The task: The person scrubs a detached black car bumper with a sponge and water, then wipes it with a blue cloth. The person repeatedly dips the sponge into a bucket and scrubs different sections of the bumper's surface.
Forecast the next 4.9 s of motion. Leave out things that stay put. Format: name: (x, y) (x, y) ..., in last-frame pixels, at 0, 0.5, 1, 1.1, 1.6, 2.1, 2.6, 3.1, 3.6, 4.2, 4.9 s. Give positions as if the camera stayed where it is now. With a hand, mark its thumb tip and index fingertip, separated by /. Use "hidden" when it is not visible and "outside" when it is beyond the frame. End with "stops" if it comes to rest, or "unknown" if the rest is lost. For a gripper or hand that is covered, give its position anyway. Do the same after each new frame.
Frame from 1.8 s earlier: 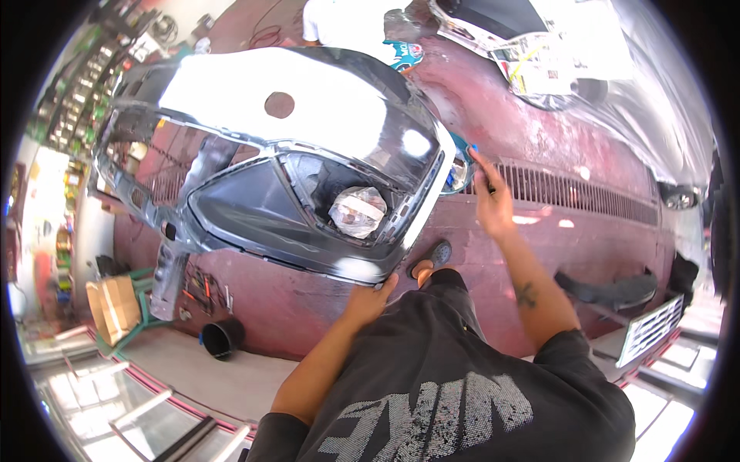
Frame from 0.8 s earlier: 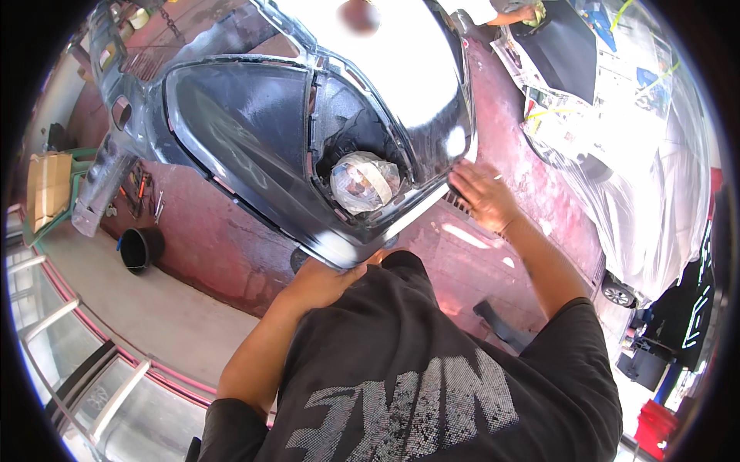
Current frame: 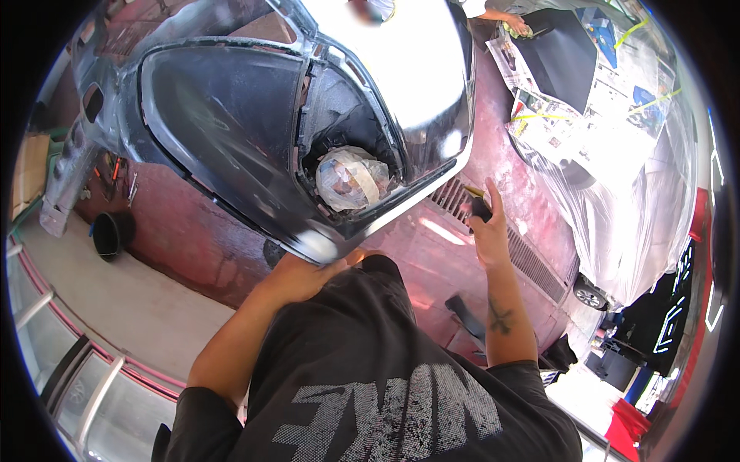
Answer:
black and yellow sanding sponge: (479, 204) (429, 199) (427, 199) (443, 189) (393, 225) (435, 199) (381, 225) (385, 226) (370, 233) hidden hidden
left hand: (346, 262)/(343, 243) (348, 269)/(343, 252) (343, 269)/(336, 252) (344, 270)/(336, 253) (347, 268)/(348, 246) (347, 267)/(350, 249) (346, 270)/(346, 251) (345, 271)/(342, 251) (332, 265)/(325, 250) (329, 264)/(329, 235) (338, 255)/(338, 238)
right hand: (469, 216)/(472, 195) (439, 203)/(433, 182) (434, 206)/(427, 188) (444, 197)/(439, 178) (402, 239)/(391, 217) (424, 213)/(426, 187) (380, 237)/(379, 213) (390, 237)/(381, 215) (364, 240)/(363, 230) (322, 249)/(323, 225) (326, 246)/(331, 222)

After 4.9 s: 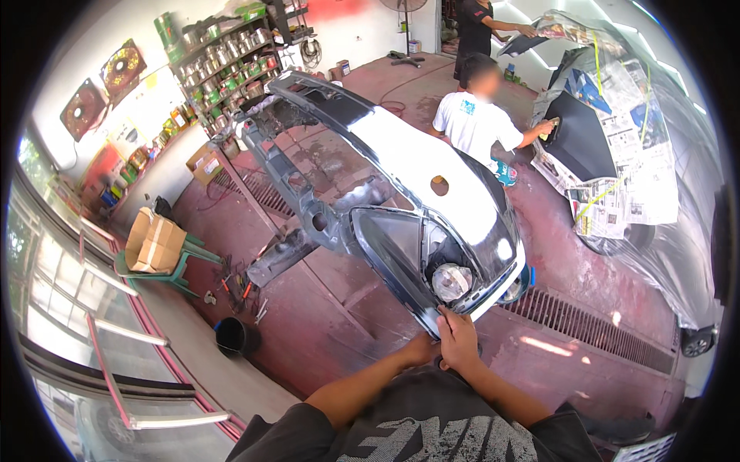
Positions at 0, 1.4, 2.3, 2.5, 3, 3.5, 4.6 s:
black and yellow sanding sponge: hidden (362, 241) (407, 231) (362, 223) (404, 252) (411, 235) hidden
left hand: (449, 341)/(448, 333) (433, 322)/(431, 312) (436, 319)/(433, 308) (430, 322)/(428, 311) (424, 326)/(426, 310) (427, 327)/(430, 314) (417, 333)/(421, 318)
right hand: (440, 325)/(442, 312) (372, 259)/(368, 233) (400, 242)/(403, 218) (365, 241)/(366, 215) (385, 273)/(410, 242) (393, 260)/(417, 228) (423, 322)/(424, 298)

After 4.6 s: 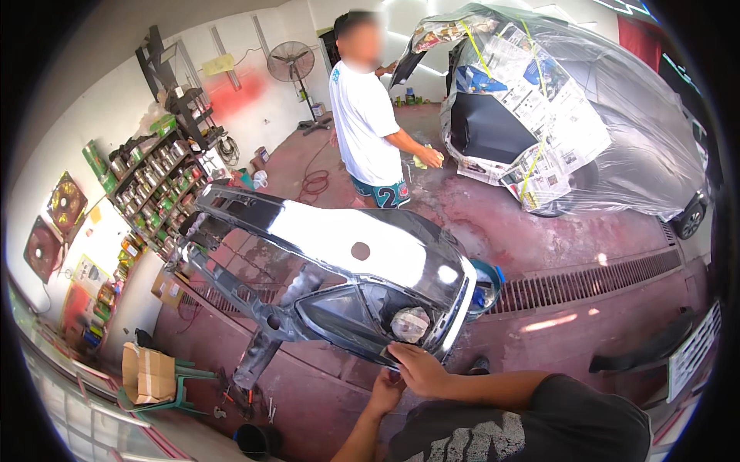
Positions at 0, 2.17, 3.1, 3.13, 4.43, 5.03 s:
black and yellow sanding sponge: hidden (575, 408) (558, 304) (552, 297) (473, 293) hidden
blue cloth: (479, 298) (479, 298) (479, 298) (479, 298) (474, 303) (494, 275)
left hand: (406, 379)/(403, 364) (389, 411)/(384, 413) (463, 376)/(454, 380) (472, 363)/(463, 366) (476, 309)/(469, 311) (497, 262)/(496, 266)
right hand: (401, 368)/(393, 348) (564, 411)/(571, 403) (567, 308)/(569, 306) (556, 297)/(558, 294) (478, 292)/(470, 292) (493, 274)/(490, 283)

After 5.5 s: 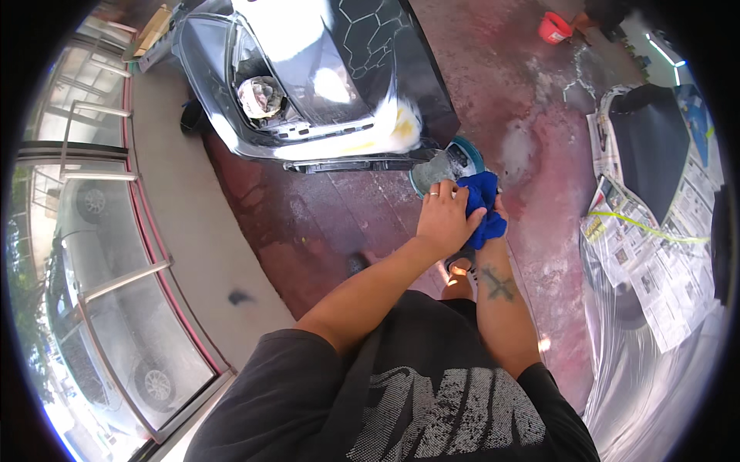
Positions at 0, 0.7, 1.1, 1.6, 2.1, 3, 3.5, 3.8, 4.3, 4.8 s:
black and yellow sanding sponge: hidden (380, 171) (472, 212) (455, 141) (471, 188) (442, 104) (435, 83) (431, 71) (436, 80) (429, 111)
blue cloth: (482, 208) (376, 209) (312, 150) (352, 151) (366, 54) outside outside outside outside outside
left hand: (481, 213)/(463, 190) (367, 157)/(405, 168) (304, 131)/(328, 119) (342, 131)/(357, 122) (379, 42)/(356, 41) outside outside outside outside outside
right hand: (494, 197)/(478, 186) (372, 200)/(379, 181) (488, 207)/(478, 200) (453, 135)/(474, 148) (459, 188)/(470, 184) (439, 107)/(465, 99) outside (412, 68)/(437, 81) (413, 71)/(440, 83) (409, 109)/(434, 118)

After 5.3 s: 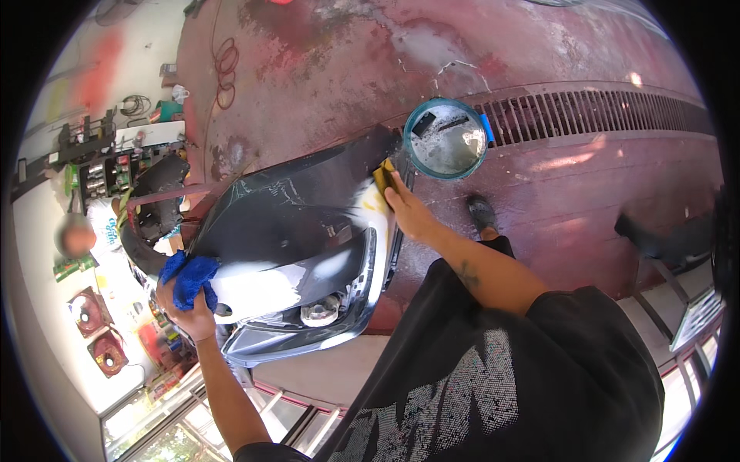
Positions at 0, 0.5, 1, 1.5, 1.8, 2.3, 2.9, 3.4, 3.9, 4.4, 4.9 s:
black and yellow sanding sponge: (386, 180) (298, 217) (405, 238) (334, 248) (338, 239) (372, 245) (323, 243) (400, 211) (375, 224) (371, 217) (355, 209)
blue cloth: (191, 278) (187, 262) (186, 248) (188, 248) (189, 249) (189, 246) (191, 246) (193, 243) (189, 252) (191, 260) (190, 264)
left hand: (195, 285)/(180, 274) (188, 268)/(177, 264) (188, 255)/(170, 250) (190, 256)/(171, 253) (192, 258)/(174, 256) (193, 255)/(174, 253) (194, 254)/(174, 251) (196, 253)/(174, 247) (191, 261)/(173, 258) (193, 267)/(178, 265) (191, 271)/(177, 267)
right hand: (386, 189)/(391, 173) (303, 244)/(310, 199) (422, 239)/(424, 221) (337, 275)/(340, 246) (339, 250)/(347, 228) (379, 248)/(376, 242) (342, 250)/(336, 241) (387, 220)/(405, 195) (379, 226)/(374, 218) (372, 219)/(357, 210) (361, 211)/(343, 204)

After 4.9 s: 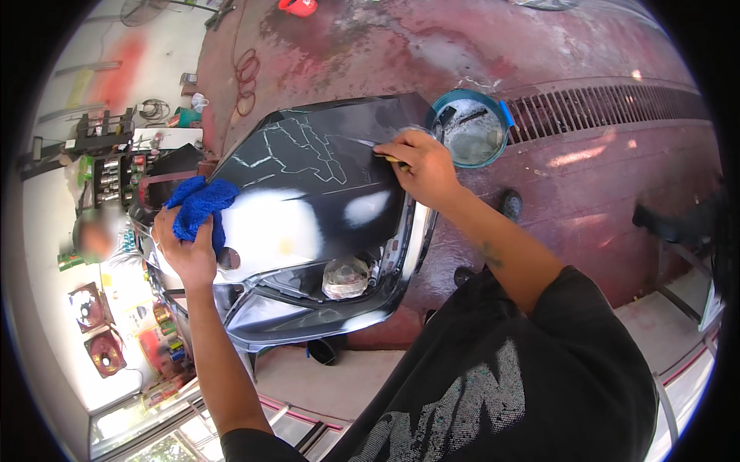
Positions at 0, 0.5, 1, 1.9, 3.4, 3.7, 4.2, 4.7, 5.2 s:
black and yellow sanding sponge: (392, 158) (381, 154) (424, 169) (417, 163) (416, 138) (560, 246) (549, 359) (586, 289) (596, 291)
blue cloth: (201, 207) (201, 207) (201, 205) (201, 203) (209, 199) (316, 143) (424, 168) (443, 221) (419, 268)
left hand: (200, 216)/(186, 207) (202, 218)/(189, 209) (200, 217)/(187, 209) (202, 213)/(189, 205) (226, 209)/(198, 188) (358, 165)/(341, 130) (444, 198)/(441, 190) (462, 241)/(459, 237) (444, 282)/(441, 276)
right hand: (397, 163)/(380, 150) (389, 160)/(370, 147) (426, 172)/(413, 159) (407, 163)/(414, 156) (398, 144)/(407, 128) (556, 244)/(562, 239) (549, 355)/(554, 354) (584, 288)/(590, 285) (597, 286)/(604, 281)

